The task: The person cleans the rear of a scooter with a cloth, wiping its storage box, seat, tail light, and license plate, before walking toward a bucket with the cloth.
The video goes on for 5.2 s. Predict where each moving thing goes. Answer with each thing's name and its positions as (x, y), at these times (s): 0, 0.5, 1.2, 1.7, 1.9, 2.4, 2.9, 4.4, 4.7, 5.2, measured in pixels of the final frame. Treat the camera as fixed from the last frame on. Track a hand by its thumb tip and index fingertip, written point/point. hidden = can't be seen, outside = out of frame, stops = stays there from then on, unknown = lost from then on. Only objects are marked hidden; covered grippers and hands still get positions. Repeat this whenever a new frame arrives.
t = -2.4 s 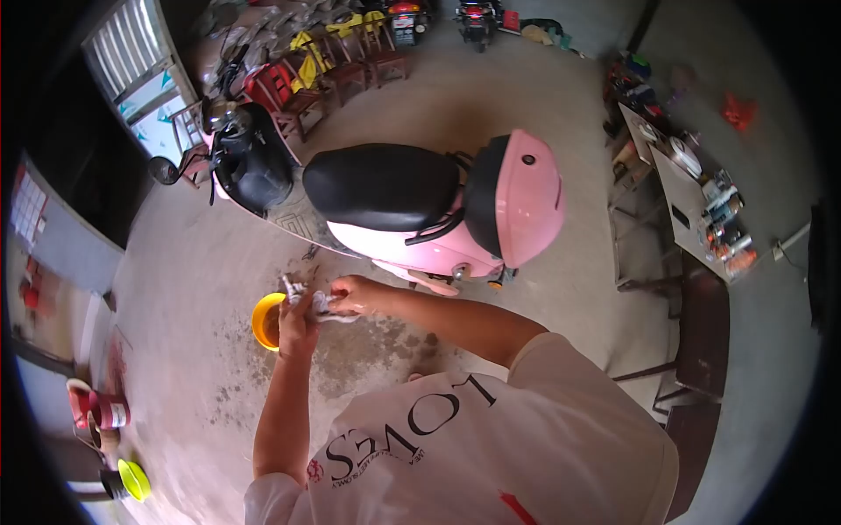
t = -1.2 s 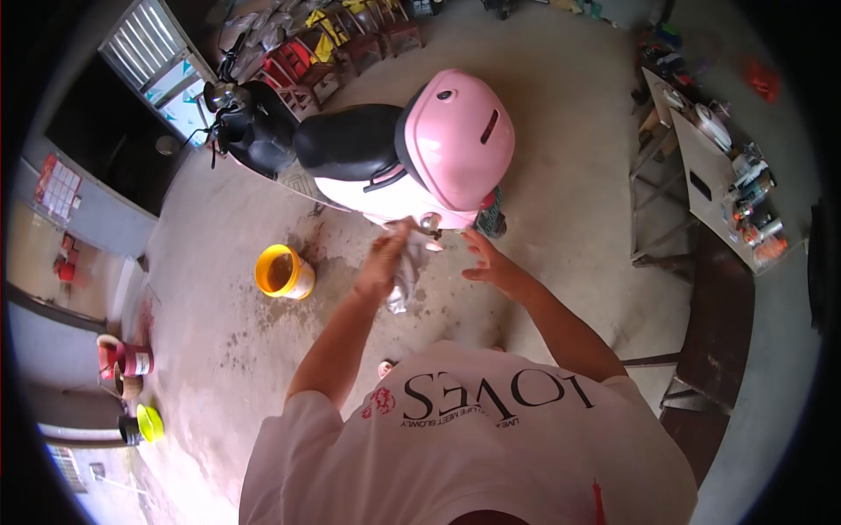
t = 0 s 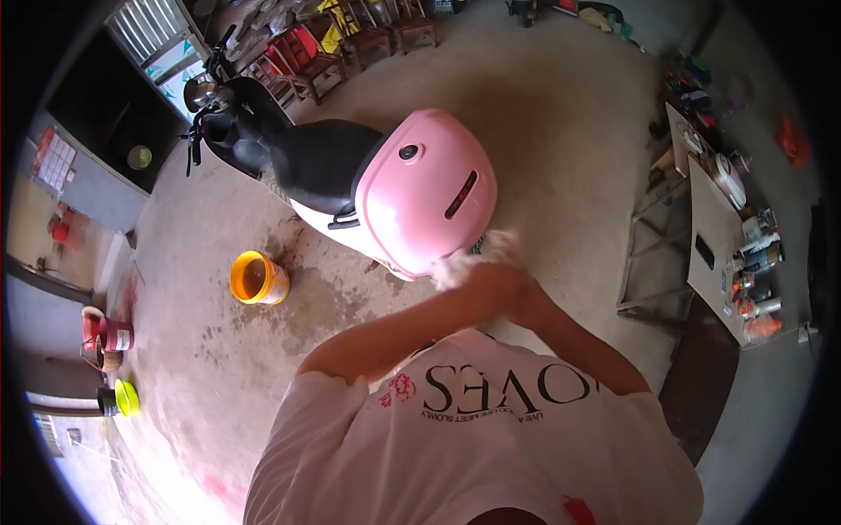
white cleaning cloth: (476, 260) (506, 191) (513, 131) (457, 150) (452, 153) (402, 168) (429, 147) (405, 187) (394, 198) (385, 207)
left hand: (503, 289)/(504, 276) (503, 154)/(502, 153) (493, 121)/(482, 122) (379, 195)/(338, 193) (397, 207)/(348, 231) (426, 220)/(363, 214) (424, 214)/(349, 227) (434, 224)/(357, 232) (402, 266)/(372, 274) (424, 180)/(374, 176)
right hand: (504, 269)/(489, 272) (526, 166)/(511, 167) (529, 98)/(505, 95) (452, 160)/(435, 123) (440, 155)/(426, 122) (389, 216)/(365, 205) (401, 168)/(375, 155) (419, 215)/(379, 204) (377, 245)/(351, 242) (387, 138)/(369, 134)

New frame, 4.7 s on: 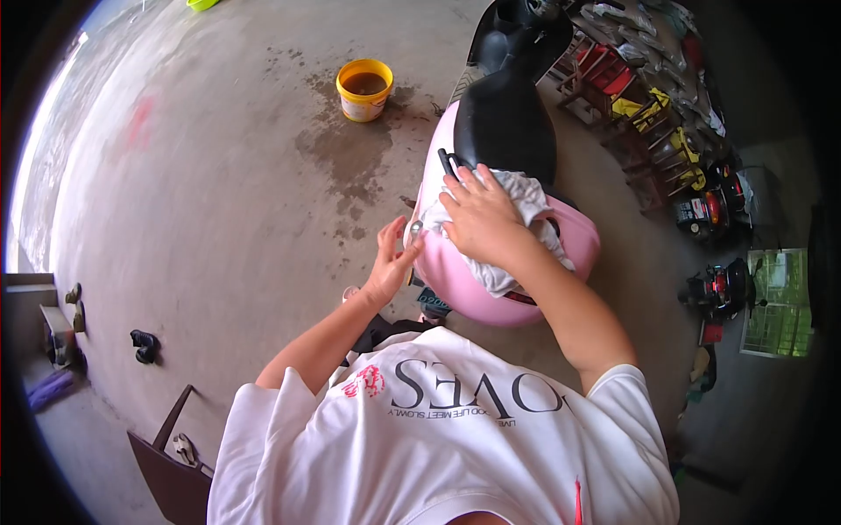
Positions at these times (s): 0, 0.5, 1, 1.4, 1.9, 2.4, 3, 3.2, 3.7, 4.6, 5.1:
white cleaning cloth: (502, 226) (491, 221) (489, 224) (454, 239) (513, 203) (533, 213) (480, 173) (528, 174) (487, 171) (477, 166) (477, 202)
left hand: (426, 250)/(407, 217) (531, 258)/(523, 200) (495, 195)/(503, 173) (440, 220)/(446, 207) (543, 197)/(557, 204) (560, 212)/(572, 214) (501, 180)/(520, 176) (552, 177)/(559, 195) (496, 186)/(517, 188) (486, 196)/(520, 170) (467, 244)/(484, 212)
right hand: (444, 220)/(440, 188) (569, 206)/(568, 184) (564, 214)/(562, 198) (558, 215)/(562, 198) (565, 215)/(584, 186) (552, 218)/(570, 190) (550, 219)/(568, 190) (550, 217)/(569, 188) (548, 217)/(580, 184) (548, 216)/(578, 184) (550, 216)/(566, 188)

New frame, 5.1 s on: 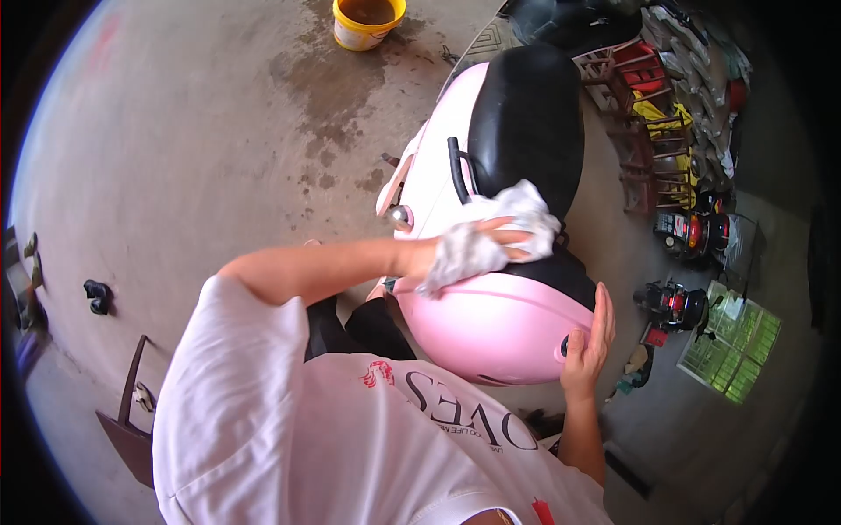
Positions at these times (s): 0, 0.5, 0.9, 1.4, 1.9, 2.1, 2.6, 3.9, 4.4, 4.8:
white cleaning cloth: (489, 239) (463, 243) (462, 235) (520, 249) (399, 272) (394, 281) (407, 293) (394, 293) (388, 281) (389, 294)
left hand: (464, 285)/(494, 256) (478, 265)/(503, 225) (485, 229)/(499, 222) (529, 275)/(558, 264) (426, 279)/(434, 260) (416, 283)/(422, 258) (424, 292)/(429, 277) (404, 277)/(406, 261) (403, 278)/(412, 268) (402, 287)/(416, 269)
right hand: (575, 328)/(603, 290) (581, 327)/(598, 291) (578, 327)/(596, 292) (578, 326)/(597, 291) (581, 326)/(595, 291) (582, 327)/(594, 292) (586, 326)/(594, 294) (591, 318)/(594, 285) (595, 316)/(595, 288) (591, 322)/(593, 294)

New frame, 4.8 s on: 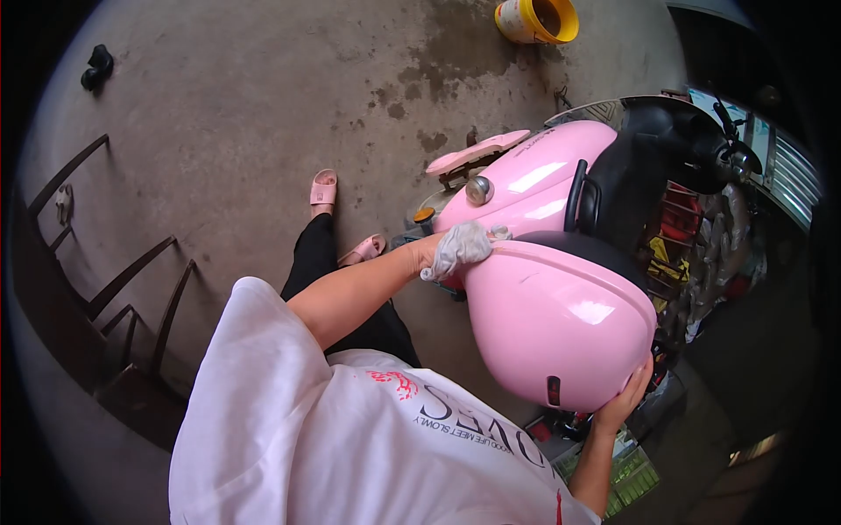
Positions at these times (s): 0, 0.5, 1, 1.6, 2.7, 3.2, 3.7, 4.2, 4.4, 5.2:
white cleaning cloth: (461, 248) (472, 245) (489, 236) (487, 239) (479, 240) (471, 240) (472, 226) (471, 242) (484, 238) (478, 243)
left hand: (488, 250)/(503, 243) (491, 263)/(513, 241) (512, 245)/(513, 249) (503, 250)/(519, 238) (507, 248)/(518, 239) (501, 254)/(514, 242) (494, 223)/(500, 222) (477, 222)/(473, 223) (501, 252)/(498, 239) (496, 248)/(499, 238)

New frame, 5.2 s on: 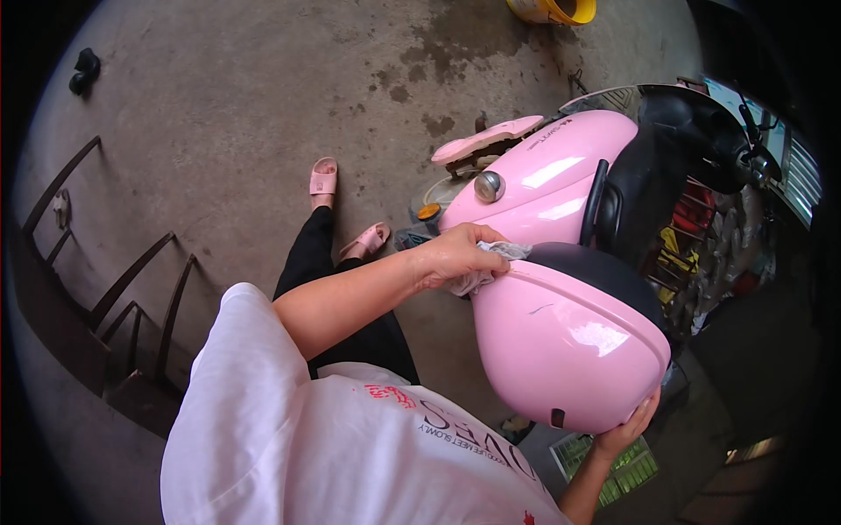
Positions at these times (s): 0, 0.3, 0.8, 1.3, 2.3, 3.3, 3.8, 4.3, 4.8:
white cleaning cloth: (486, 261) (488, 260) (489, 260) (488, 261) (517, 263) (499, 261) (481, 259) (525, 288) (496, 387)
left hand: (506, 269)/(511, 255) (506, 270)/(512, 259) (508, 273)/(514, 259) (505, 270)/(512, 258) (501, 282)/(525, 266) (499, 272)/(513, 257) (493, 263)/(504, 252) (525, 308)/(537, 276) (526, 402)/(534, 389)

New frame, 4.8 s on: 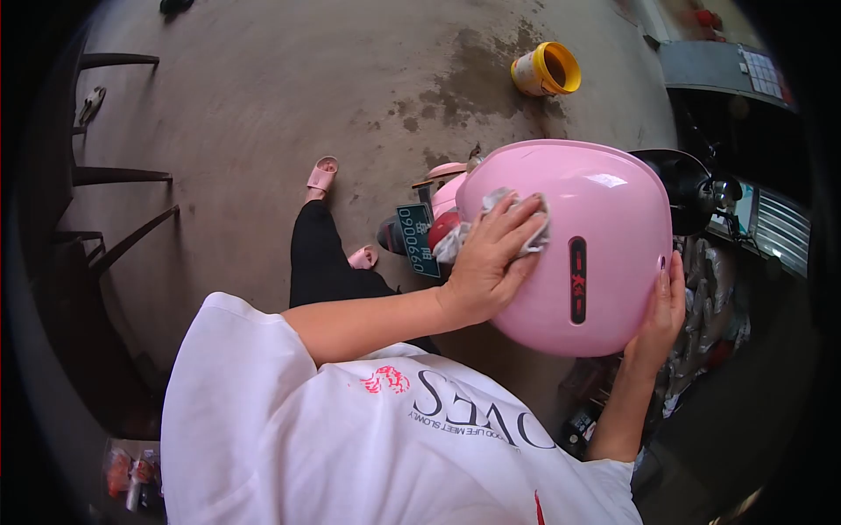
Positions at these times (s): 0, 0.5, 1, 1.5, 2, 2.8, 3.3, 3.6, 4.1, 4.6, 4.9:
white cleaning cloth: (497, 224) (472, 175) (461, 183) (473, 282) (458, 216) (483, 300) (514, 205) (518, 316) (607, 269) (621, 337) (680, 265)
left hand: (533, 258)/(542, 215) (484, 194)/(480, 172) (466, 195)/(460, 175) (461, 247)/(476, 247) (467, 231)/(459, 206) (507, 320)/(513, 295) (531, 223)/(531, 192) (544, 328)/(569, 312) (640, 287)/(670, 274) (602, 330)/(639, 305) (583, 306)/(593, 267)
right hand: (665, 272)/(670, 251) (661, 272)/(670, 251) (662, 274)/(673, 252) (666, 276)/(671, 253) (666, 274)/(670, 252) (655, 285)/(667, 250) (666, 289)/(670, 250) (679, 298)/(674, 254) (715, 314)/(689, 253) (624, 342)/(650, 322) (691, 273)/(697, 246)

